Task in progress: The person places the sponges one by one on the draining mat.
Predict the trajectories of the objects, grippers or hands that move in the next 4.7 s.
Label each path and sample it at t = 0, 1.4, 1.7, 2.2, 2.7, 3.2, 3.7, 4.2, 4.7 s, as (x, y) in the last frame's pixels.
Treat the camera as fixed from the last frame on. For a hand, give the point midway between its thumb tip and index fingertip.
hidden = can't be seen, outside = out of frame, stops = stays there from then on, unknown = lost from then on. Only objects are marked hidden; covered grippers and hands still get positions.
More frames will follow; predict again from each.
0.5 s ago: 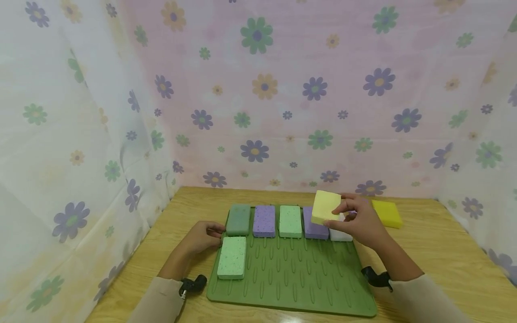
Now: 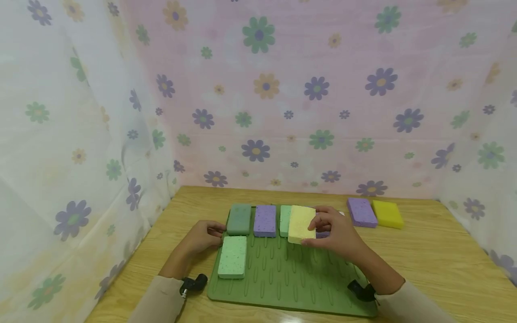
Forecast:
pale yellow sponge: (302, 224) (262, 255) stops
right hand: (311, 238) (272, 270) (271, 270) (271, 271) (271, 272) (271, 270) (280, 254) (301, 236) (324, 215)

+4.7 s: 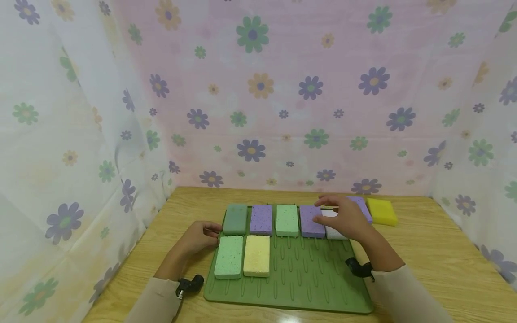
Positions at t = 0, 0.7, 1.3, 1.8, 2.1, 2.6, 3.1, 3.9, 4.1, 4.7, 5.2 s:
bright yellow sponge: (382, 212) (382, 212) (382, 212) (380, 209) (380, 209) (382, 209) (383, 205) (359, 203) (350, 205) (329, 220) (310, 234)
right hand: (319, 214) (356, 197) (378, 202) (384, 211) (385, 213) (387, 212) (388, 207) (364, 207) (355, 211) (333, 226) (315, 241)

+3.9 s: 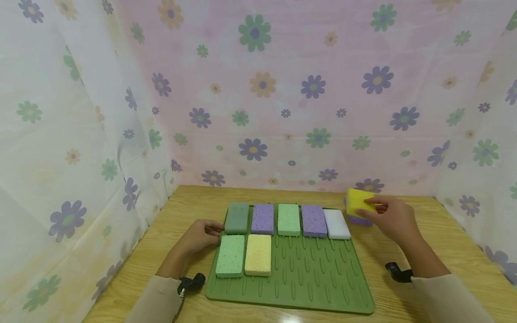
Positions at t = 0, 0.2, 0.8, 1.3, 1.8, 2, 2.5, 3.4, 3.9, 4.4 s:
bright yellow sponge: (361, 203) (352, 205) (331, 220) (312, 234) (300, 245) (295, 248) (291, 253) stops
right hand: (366, 207) (358, 211) (335, 226) (317, 241) (303, 253) (298, 256) (296, 261) (294, 264) (294, 264) (311, 240)

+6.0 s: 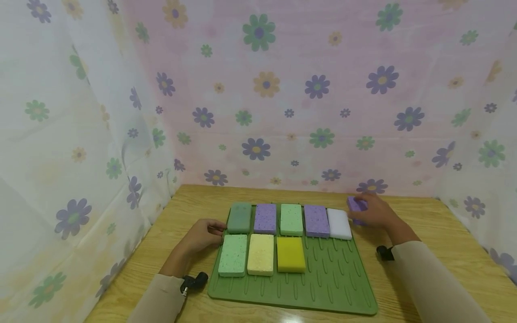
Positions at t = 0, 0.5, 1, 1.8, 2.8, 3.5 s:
purple sponge: (358, 209) (360, 209) (365, 211) (364, 214) (333, 244) (324, 258)
right hand: (356, 205) (358, 209) (362, 209) (359, 214) (329, 245) (319, 261)

